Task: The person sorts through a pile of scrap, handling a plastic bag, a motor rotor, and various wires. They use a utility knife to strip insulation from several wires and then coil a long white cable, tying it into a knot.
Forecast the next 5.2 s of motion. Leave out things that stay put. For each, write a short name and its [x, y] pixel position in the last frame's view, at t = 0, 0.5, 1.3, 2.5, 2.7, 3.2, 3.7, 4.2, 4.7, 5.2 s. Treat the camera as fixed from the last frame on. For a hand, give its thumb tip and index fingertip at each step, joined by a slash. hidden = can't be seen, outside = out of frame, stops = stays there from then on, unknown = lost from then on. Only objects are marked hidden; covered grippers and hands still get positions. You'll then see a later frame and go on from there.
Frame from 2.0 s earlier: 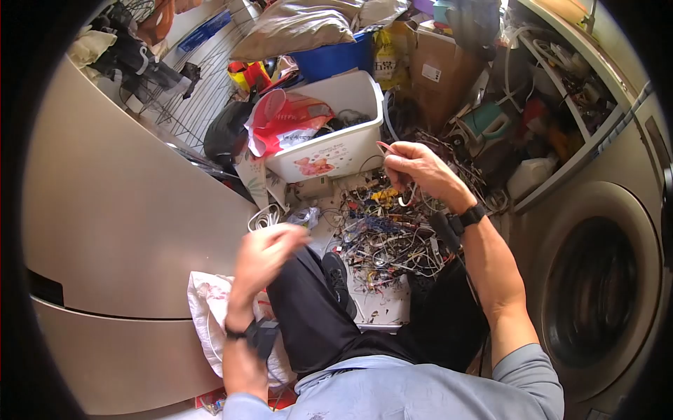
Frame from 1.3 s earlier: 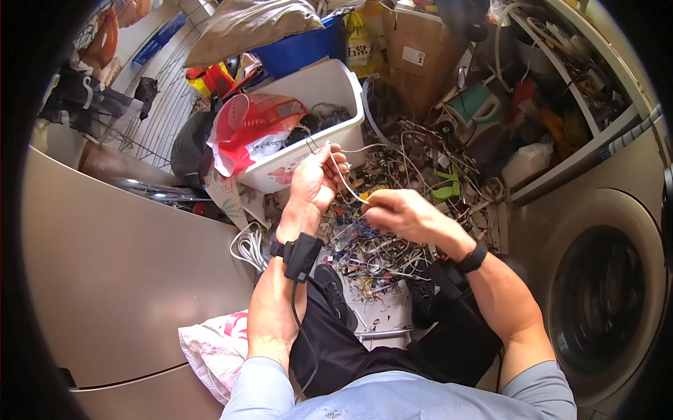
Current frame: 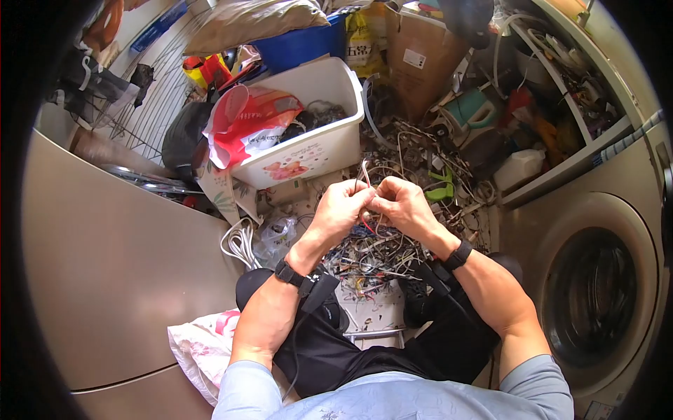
long white cable: [366, 173] [400, 160] [372, 266] [395, 196] [388, 190] [359, 186] [390, 179] [363, 244] [320, 217] [359, 229]
thin red wire: [367, 220] [294, 154] [275, 211] [316, 184] [306, 214] [292, 221] [278, 229] [262, 228] [291, 192] [274, 209]
left hand: [373, 189]/[376, 196] [237, 160]/[242, 162] [242, 171]/[253, 173] [176, 182]/[183, 177] [216, 172]/[222, 159] [360, 201]/[362, 210] [235, 182]/[241, 189] [209, 181]/[223, 180] [224, 181]/[242, 183] [183, 183]/[198, 178]
right hand: [371, 198]/[380, 202] [455, 165]/[458, 171] [447, 219]/[448, 217] [405, 199]/[387, 186] [390, 202]/[382, 193] [359, 206]/[356, 203] [454, 184]/[452, 184] [457, 233]/[458, 231] [324, 233]/[331, 222] [381, 226]/[383, 227]

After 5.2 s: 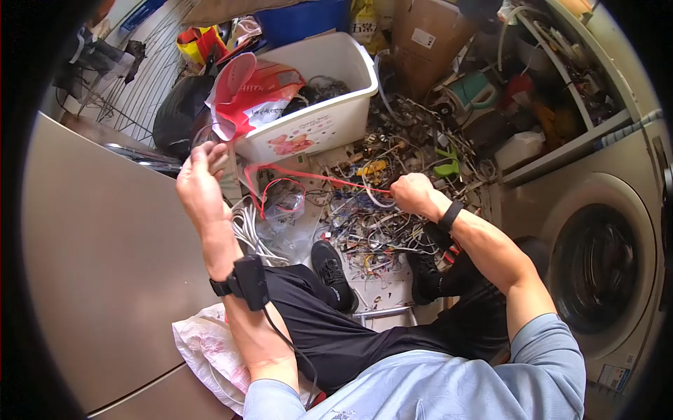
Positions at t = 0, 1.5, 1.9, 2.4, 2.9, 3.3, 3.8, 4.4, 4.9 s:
long white cable: [379, 202] [443, 189] [472, 196] [541, 102] [484, 237] [385, 194] [428, 236] [415, 257] [406, 234]
thin red wire: [300, 176] [284, 179] [242, 178] [396, 273] [393, 292] stops
left hand: [195, 147]/[211, 142] [145, 186]/[146, 186] [191, 146]/[203, 141] [390, 260]/[387, 249] [509, 170]/[479, 117] [354, 127]/[374, 138] [422, 263]/[402, 264] [416, 259]/[418, 249] [394, 229]/[392, 222]
right hand: [402, 198]/[403, 199] [519, 194]/[519, 194] [516, 185]/[517, 182] [562, 51]/[553, 50] [454, 40]/[427, 9] [402, 254]/[381, 241] [452, 185]/[451, 179] [417, 221]/[413, 216] [416, 214]/[416, 208]

